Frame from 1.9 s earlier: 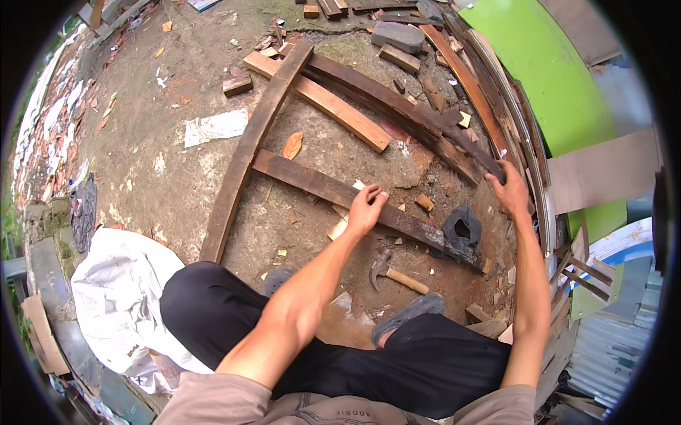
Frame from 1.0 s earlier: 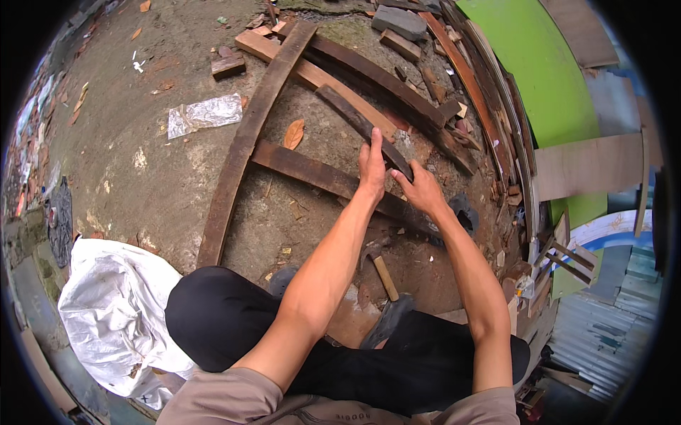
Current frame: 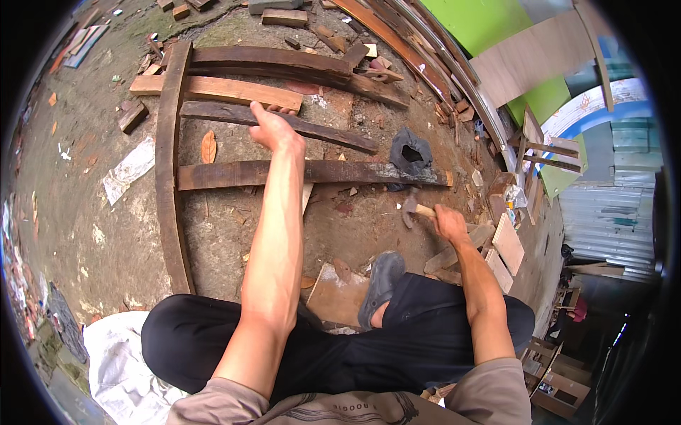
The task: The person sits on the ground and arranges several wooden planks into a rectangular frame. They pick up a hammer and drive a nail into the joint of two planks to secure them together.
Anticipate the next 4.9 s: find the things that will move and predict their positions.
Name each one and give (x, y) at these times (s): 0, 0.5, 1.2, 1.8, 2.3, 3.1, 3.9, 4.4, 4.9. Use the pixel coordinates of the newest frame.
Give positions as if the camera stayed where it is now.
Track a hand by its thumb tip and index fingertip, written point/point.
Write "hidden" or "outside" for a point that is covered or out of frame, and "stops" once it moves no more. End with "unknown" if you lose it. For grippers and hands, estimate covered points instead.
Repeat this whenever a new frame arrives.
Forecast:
short thin dark wooden batten: (281, 121) (317, 118) (206, 131) (181, 235) (200, 255) (200, 256) (197, 257) stops
claw hammer with wooden handle: (425, 211) (403, 222) hidden hidden hidden hidden hidden hidden hidden
left hand: (251, 102)/(263, 106) (291, 88)/(308, 99) (200, 181)/(212, 198) (182, 328)/(192, 322) (210, 336)/(214, 325) (209, 327)/(210, 324) stops
right hand: (432, 219)/(438, 212) (364, 108)/(374, 115) (202, 111)/(205, 119) (170, 199)/(177, 203) (189, 225)/(198, 227) (188, 228)/(197, 229) (187, 207)/(195, 206) (189, 200)/(192, 203) (188, 201)/(192, 196)

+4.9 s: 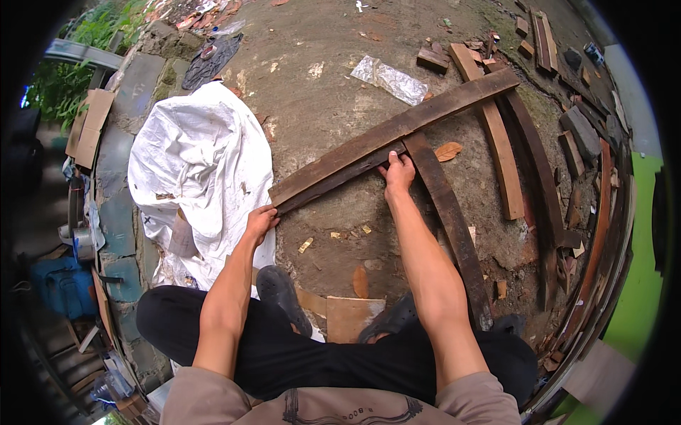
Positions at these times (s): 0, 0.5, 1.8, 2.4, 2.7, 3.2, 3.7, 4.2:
left hand: (275, 209)/(274, 206) (287, 219)/(279, 207) (292, 215)/(285, 203) stops
right hand: (392, 151)/(396, 152) (401, 149)/(406, 152) (429, 230)/(431, 223) (432, 224)/(434, 220) (426, 229)/(429, 224) (422, 203)/(430, 203) (422, 204)/(431, 201) (415, 188)/(426, 185)

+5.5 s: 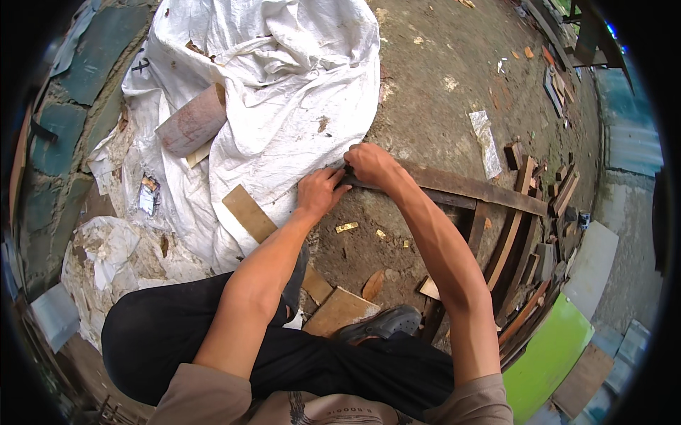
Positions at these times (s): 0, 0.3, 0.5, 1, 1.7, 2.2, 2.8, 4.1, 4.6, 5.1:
short thin dark wooden batten: (428, 195) (429, 195) (394, 188) (421, 194) (432, 195) (403, 194) (397, 205) (479, 273) (455, 262) (504, 211)
T-shaped frame of two joined planks: (476, 234) (476, 234) (476, 234) (476, 234) (476, 234) (476, 234) (476, 234) (457, 264) (461, 242) (505, 205)
left hand: (348, 187)/(342, 172) (347, 187)/(341, 172) (349, 187)/(342, 173) (348, 186)/(341, 173) (346, 188)/(340, 174) (343, 194)/(339, 177) (334, 232)/(327, 217) (475, 203)/(475, 174) (476, 188)/(469, 161) (544, 130)/(544, 103)
right hand: (354, 165)/(355, 165) (354, 166)/(353, 165) (357, 158)/(352, 159) (355, 163)/(356, 164) (352, 163)/(352, 162) (376, 223)/(375, 219) (365, 208)/(360, 209) (440, 293)/(452, 300) (432, 302)/(448, 304) (474, 253)/(485, 257)

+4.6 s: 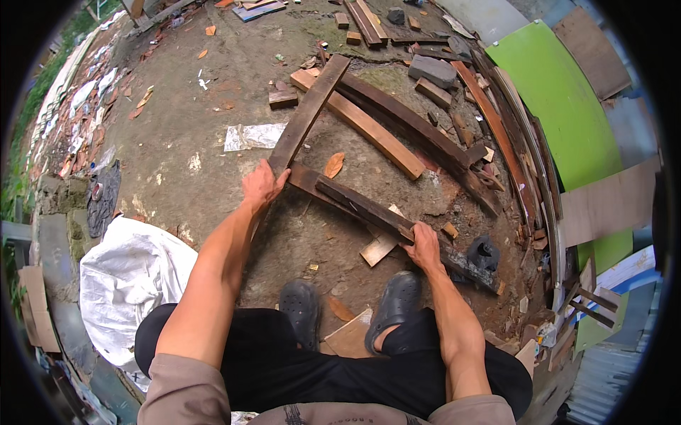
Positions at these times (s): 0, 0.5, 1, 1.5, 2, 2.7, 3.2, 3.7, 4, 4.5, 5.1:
short thin dark wooden batten: (367, 207) (314, 149) (269, 110) (284, 92) (365, 155) (381, 167) (341, 169) (353, 179) stops
T-shaped frame of two joined planks: (340, 202) (305, 148) (279, 125) (264, 139) (271, 145) (272, 141) (267, 131) stops
thick dark brown wooden beam: (410, 117) (410, 117) (410, 117) (410, 117) (410, 117) (410, 117) (410, 117) (392, 109) (391, 102) (415, 100) (415, 100)
long brown plank with nail holes: (428, 148) (428, 148) (428, 148) (428, 148) (428, 148) (428, 148) (428, 148) (428, 148) (428, 148) (420, 132) (418, 134)
left hand: (287, 171)/(263, 168) (230, 83)/(206, 74) (252, 173)/(241, 174) (309, 188)/(277, 181) (315, 204)/(284, 198) (311, 182)/(280, 174) (338, 210)/(310, 174) (335, 225)/(309, 183) (334, 225)/(308, 184) (337, 225)/(310, 186) (308, 185)/(301, 172)
right hand: (403, 244)/(412, 230) (348, 200)/(361, 183) (292, 147)/(301, 138) (318, 136)/(329, 129) (367, 207)/(380, 205) (378, 211)/(389, 211) (373, 196)/(380, 186) (424, 152)/(441, 134) (427, 139)/(440, 130) (407, 128)/(412, 127) (310, 235)/(332, 212)

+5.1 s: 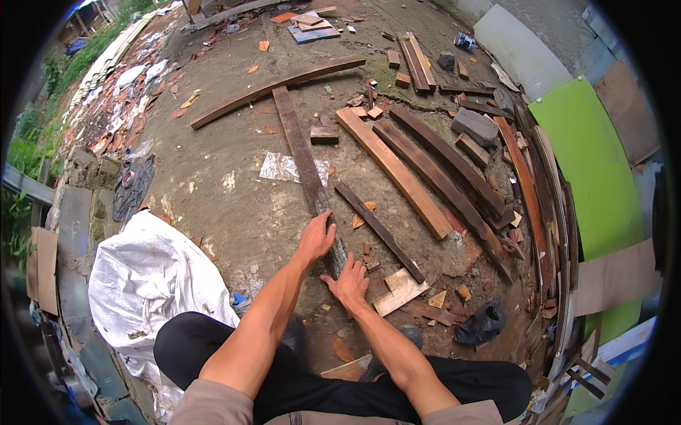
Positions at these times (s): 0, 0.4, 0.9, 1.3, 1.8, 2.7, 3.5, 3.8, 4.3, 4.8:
T-shaped frame of two joined planks: (305, 165) (301, 163) (307, 162) (286, 146) (259, 152) (285, 177) stops
left hand: (335, 227)/(331, 213) (320, 219)/(305, 208) (303, 194)/(341, 203) (287, 168)/(321, 182) (280, 173)/(281, 181) (313, 219)/(288, 217) (320, 230)/(292, 220) (349, 240)/(336, 216) (354, 244)/(339, 222) (357, 245)/(342, 223)
right hand: (328, 275)/(354, 256) (328, 272)/(351, 256) (334, 274)/(359, 253) (317, 269)/(336, 246) (306, 256)/(292, 255) (317, 260)/(329, 250) (319, 284)/(336, 257) (395, 239)/(402, 231) (460, 230)/(478, 217) (455, 236)/(471, 227)

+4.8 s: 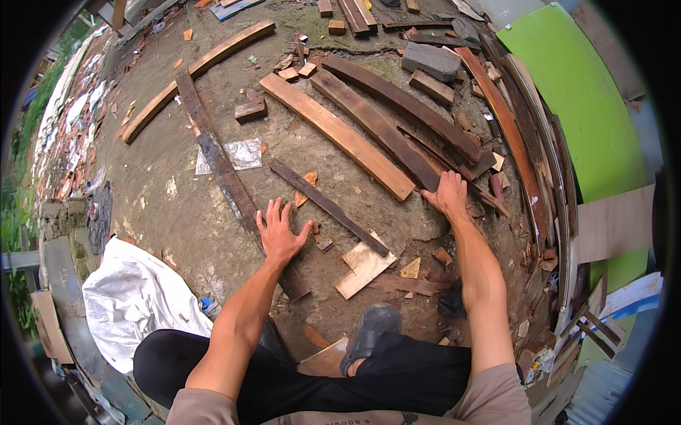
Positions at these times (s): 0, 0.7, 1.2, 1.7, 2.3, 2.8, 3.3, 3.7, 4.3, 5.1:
T-shaped frame of two joined planks: (220, 164) (220, 164) (220, 164) (220, 164) (226, 163) (256, 154) (246, 166) (235, 172) (224, 182) (220, 177)
long brown plank with nail holes: (396, 142) (433, 147) (352, 163) (261, 211) (213, 230) (190, 290) (224, 303) (277, 258) (304, 248) (299, 254)
left hand: (309, 223)/(289, 202) (317, 210)/(298, 191) (323, 231)/(310, 208) (218, 283)/(202, 259) (176, 276)/(164, 255) (140, 341)/(126, 322) (175, 341)/(162, 321) (226, 305)/(214, 281) (241, 303)/(228, 281) (270, 261)/(253, 269)
right hand: (425, 191)/(444, 178) (419, 165)/(453, 165) (337, 157)/(347, 167) (329, 184)/(320, 187) (296, 274)/(310, 240) (332, 225)/(340, 215) (308, 226)/(323, 229) (292, 244)/(307, 236) (273, 272)/(285, 249) (381, 228)/(396, 219)

